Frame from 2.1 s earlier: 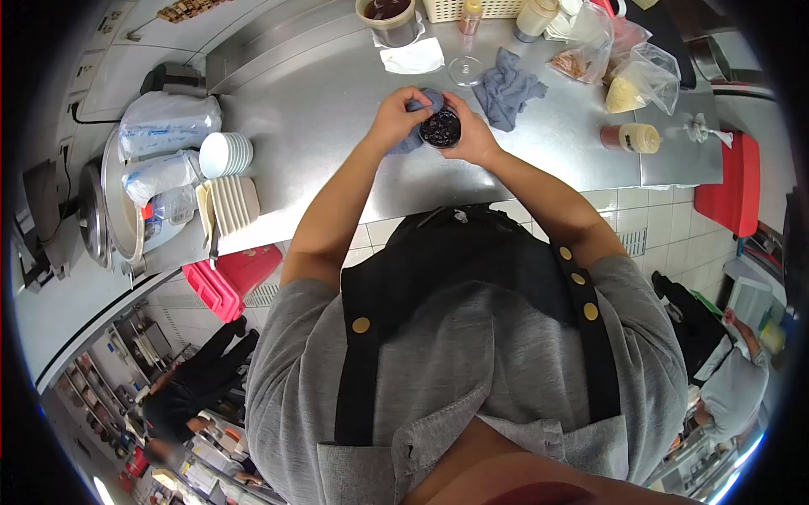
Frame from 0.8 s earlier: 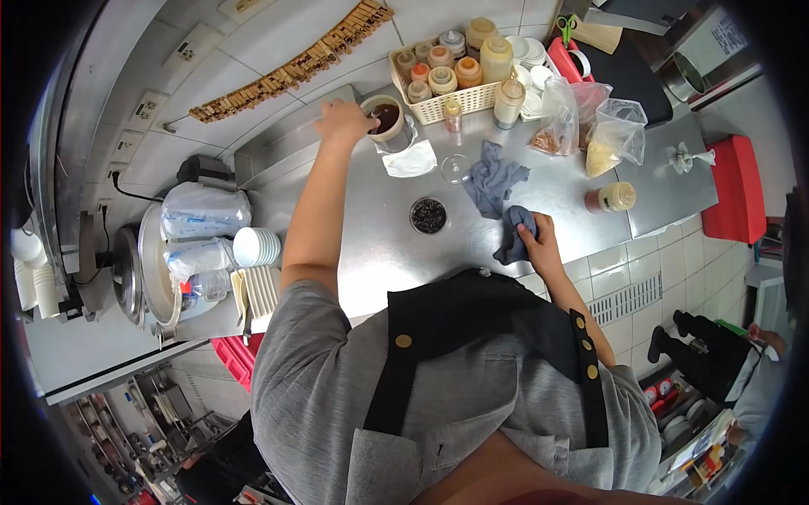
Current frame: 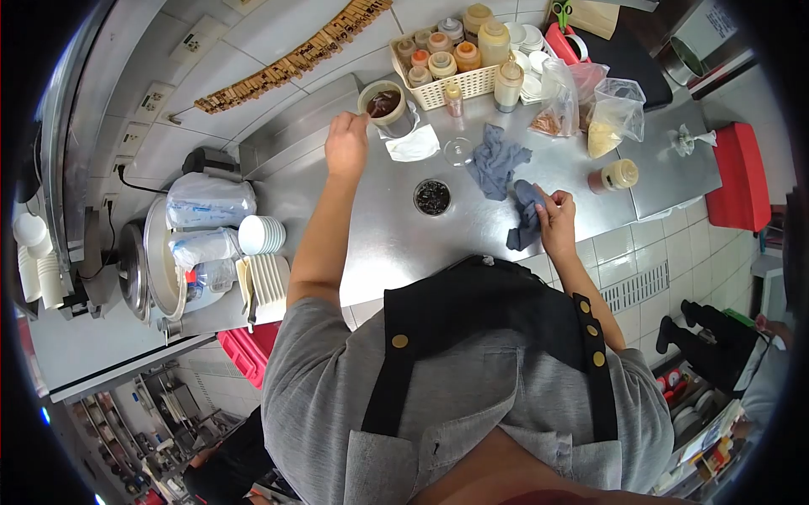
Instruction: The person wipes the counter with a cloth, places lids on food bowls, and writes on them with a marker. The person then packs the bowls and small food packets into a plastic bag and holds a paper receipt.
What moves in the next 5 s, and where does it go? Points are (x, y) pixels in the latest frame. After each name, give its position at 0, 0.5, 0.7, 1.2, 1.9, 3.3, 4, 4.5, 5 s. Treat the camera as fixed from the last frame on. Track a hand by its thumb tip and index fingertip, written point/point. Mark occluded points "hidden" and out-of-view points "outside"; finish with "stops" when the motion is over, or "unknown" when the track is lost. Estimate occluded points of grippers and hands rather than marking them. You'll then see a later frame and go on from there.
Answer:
blue cleaning cloth: (525, 215) (533, 222) (523, 228) (522, 226) (527, 230) (524, 234) (321, 199) (303, 187) (303, 187)
small clear round lid: (458, 150) (458, 150) (458, 150) (458, 150) (461, 157) hidden (426, 195) stops
small sauce spoon: (377, 106) (372, 109) (376, 112) (427, 196) hidden hidden hidden hidden hidden
left hand: (366, 125)/(368, 120) (357, 120)/(358, 119) (355, 128)/(359, 128) (423, 201)/(422, 200) (460, 146)/(464, 140) (468, 219)/(465, 193) (314, 190)/(293, 179) (428, 190)/(420, 180) (354, 167)/(346, 159)
right hand: (538, 206)/(539, 188) (571, 202)/(555, 199) (561, 205)/(552, 207) (559, 203)/(551, 205) (542, 206)/(539, 214) (529, 218)/(522, 217) (422, 223)/(432, 168) (426, 219)/(432, 178) (428, 219)/(432, 180)

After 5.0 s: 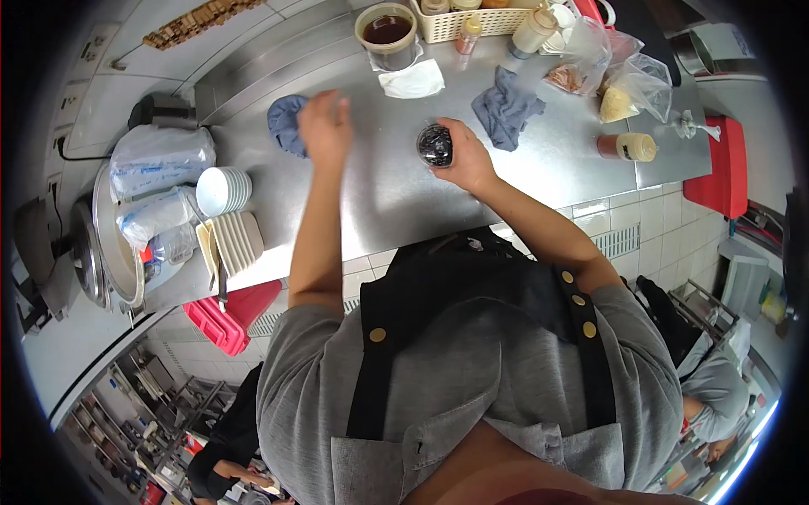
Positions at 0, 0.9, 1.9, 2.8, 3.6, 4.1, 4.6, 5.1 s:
blue cleaning cloth: (287, 124) (318, 64) (349, 123) (300, 186) (422, 115) (440, 94) (507, 76) (454, 97)
crumpled blue cloth: (507, 109) (507, 109) (492, 100) (505, 107) stops
small cup of dark sauce: (436, 144) (573, 139) stops
small clear round lid: (436, 141) (574, 137) stops
white paper napkin: (411, 80) (411, 80) (411, 80) (468, 124) (559, 216) (572, 252) (557, 248) (542, 244)
left hand: (346, 102)/(335, 92) (344, 71)/(344, 55) (368, 114)/(385, 92) (336, 183)/(347, 166) (445, 91)/(440, 66) (450, 78)/(452, 56) (487, 63)/(495, 48) (456, 86)/(479, 78)
right hand: (435, 168)/(444, 123) (557, 146)/(589, 129) (479, 123)/(477, 104) (473, 139)/(471, 123) (565, 228)/(565, 217) (577, 262)/(577, 252) (564, 260)/(563, 251) (551, 254)/(551, 245)

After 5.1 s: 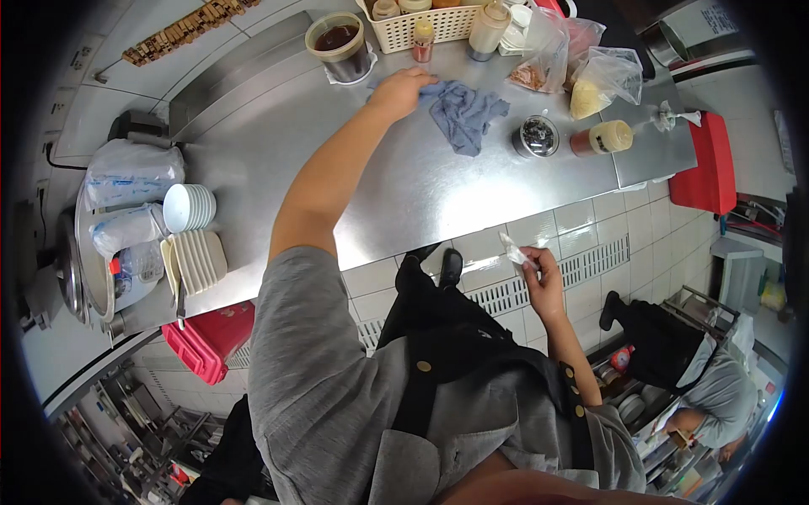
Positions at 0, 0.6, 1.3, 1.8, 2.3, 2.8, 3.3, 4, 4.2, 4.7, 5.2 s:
blue cleaning cloth: (394, 91) (305, 316) (440, 228) (269, 179) (479, 268) (454, 107) (458, 96) (364, 109) (458, 187) (310, 278) (287, 218)
crumpled blue cloth: (465, 115) (465, 115) (465, 115) (465, 115) (465, 115) (475, 118) (477, 110) (376, 123) (488, 186) (322, 281) (302, 226)
white paper napkin: (514, 252) (508, 238) (533, 251) (589, 273) (545, 260) (546, 278) (551, 292) (581, 288) (573, 285) (553, 283) (443, 304)
left hand: (411, 92)/(435, 82) (309, 330)/(326, 328) (462, 239)/(471, 223) (263, 164)/(260, 155) (476, 279)/(495, 273) (484, 125)/(487, 102) (474, 113)/(490, 101) (381, 115)/(369, 93) (474, 214)/(490, 203) (320, 295)/(322, 284) (370, 310)/(333, 254)
right hand: (526, 263)/(524, 252) (519, 247)/(515, 236) (542, 262)/(539, 250) (594, 276)/(589, 267) (552, 263)/(544, 255) (553, 286)/(549, 282) (556, 294)/(553, 291) (583, 291)/(580, 279) (575, 288)/(570, 279) (557, 279)/(549, 273) (450, 303)/(436, 289)

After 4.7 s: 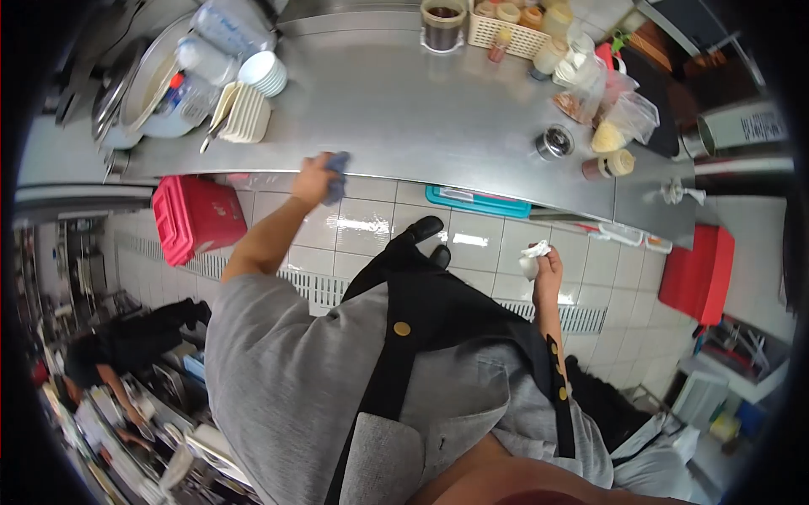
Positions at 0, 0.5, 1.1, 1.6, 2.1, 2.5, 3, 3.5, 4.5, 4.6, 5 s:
blue cleaning cloth: (329, 174) (342, 112) (342, 112) (342, 112) (342, 112) (342, 112) (373, 100) (360, 51) stops
crumpled blue cloth: (335, 184) (356, 115) (356, 115) (356, 115) (356, 115) (356, 115) (398, 102) (379, 41) stops
small cup of dark sauce: (555, 143) (555, 143) (555, 143) (555, 143) (555, 143) (555, 143) (555, 143) (551, 136) (501, 72) stops
small clear round lid: (557, 140) (557, 140) (557, 140) (557, 140) (557, 140) (557, 140) (557, 140) (552, 132) (502, 69) stops
white paper napkin: (533, 255) (436, 223) (234, 319) (276, 467) hidden hidden hidden hidden hidden hidden hidden
left hand: (331, 186)/(338, 178) (382, 179)/(382, 118) (236, 323)/(231, 320) (276, 460)/(276, 463) (267, 284)/(264, 277) (291, 246)/(288, 234) (392, 127)/(395, 102) (373, 47)/(371, 37) (362, 161)/(366, 160) (364, 153)/(368, 149) (404, 162)/(412, 154)
right hand: (537, 254)/(532, 246) (442, 223)/(435, 209) (229, 299)/(239, 296) (287, 236)/(289, 230) (303, 247)/(307, 239) (474, 255)/(479, 256) (537, 178)/(555, 180) (535, 132)/(571, 119) (410, 101)/(410, 85) (399, 97)/(400, 89) (379, 101)/(378, 103)

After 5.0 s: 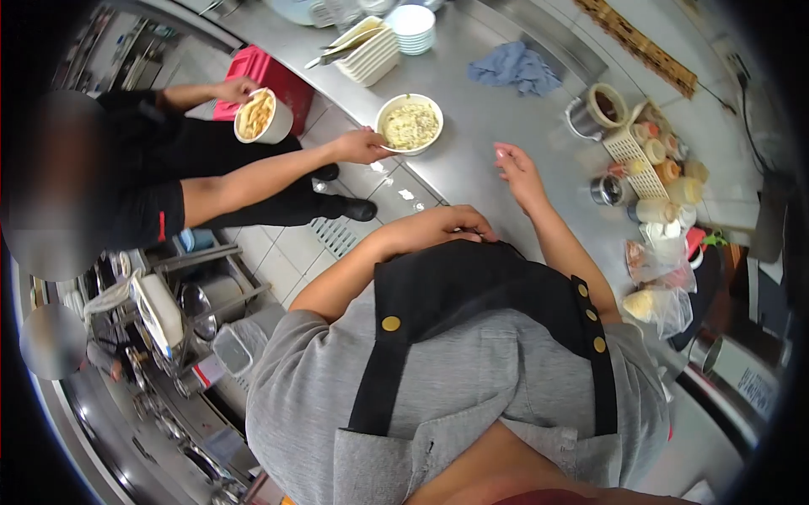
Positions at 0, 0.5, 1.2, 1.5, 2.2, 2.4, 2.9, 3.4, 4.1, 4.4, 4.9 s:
white paper bowl of rice: (410, 124) (525, 100) (541, 143) (549, 173) (549, 173) (547, 173) (550, 175) (550, 175) (556, 175) (554, 175) (547, 173)
metal spoon: hidden hidden hidden hidden (529, 35) (535, 41) (548, 58) (540, 75) (546, 123) (545, 139) (547, 162)
left hand: (480, 245)/(491, 239) (424, 124)/(428, 120) (390, 9)/(385, 1) outside (516, 22)/(512, 19) (512, 45)/(508, 45) (518, 56)/(515, 54) (500, 85)/(501, 90) (510, 118)/(504, 119) (499, 138)/(515, 137) (512, 149)/(530, 152)
right hand: (498, 152)/(495, 148) (529, 123)/(541, 122) (555, 163)/(564, 159) (563, 196)/(570, 189) (564, 196)/(572, 190) (568, 199)/(579, 189) (556, 144)/(555, 138) (549, 146)/(551, 139) (568, 171)/(567, 166) (570, 171)/(570, 164) (578, 181)/(575, 168)

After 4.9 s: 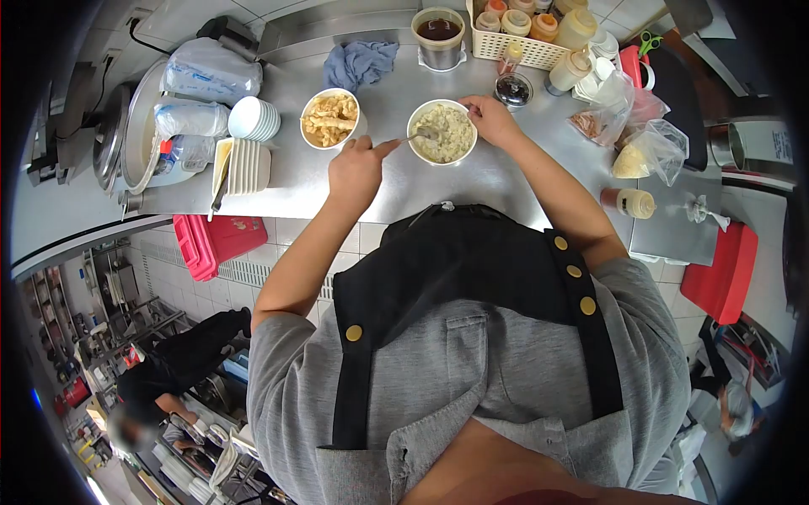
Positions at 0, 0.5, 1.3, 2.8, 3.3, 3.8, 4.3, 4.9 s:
metal spoon: (416, 135) (420, 135) (413, 136) hidden (285, 147) (283, 138) (280, 126) (280, 126)
left hand: (377, 156)/(395, 142) (381, 156)/(394, 147) (380, 160)/(391, 150) (336, 168)/(340, 163) (285, 181)/(282, 176) (293, 81)/(277, 72) unknown
right hand: (471, 114)/(459, 105) (468, 124)/(461, 111) (467, 135)/(466, 118) (461, 140)/(466, 124) (462, 141)/(467, 126) (475, 146)/(475, 141) (532, 263)/(520, 242) (571, 251)/(569, 234)

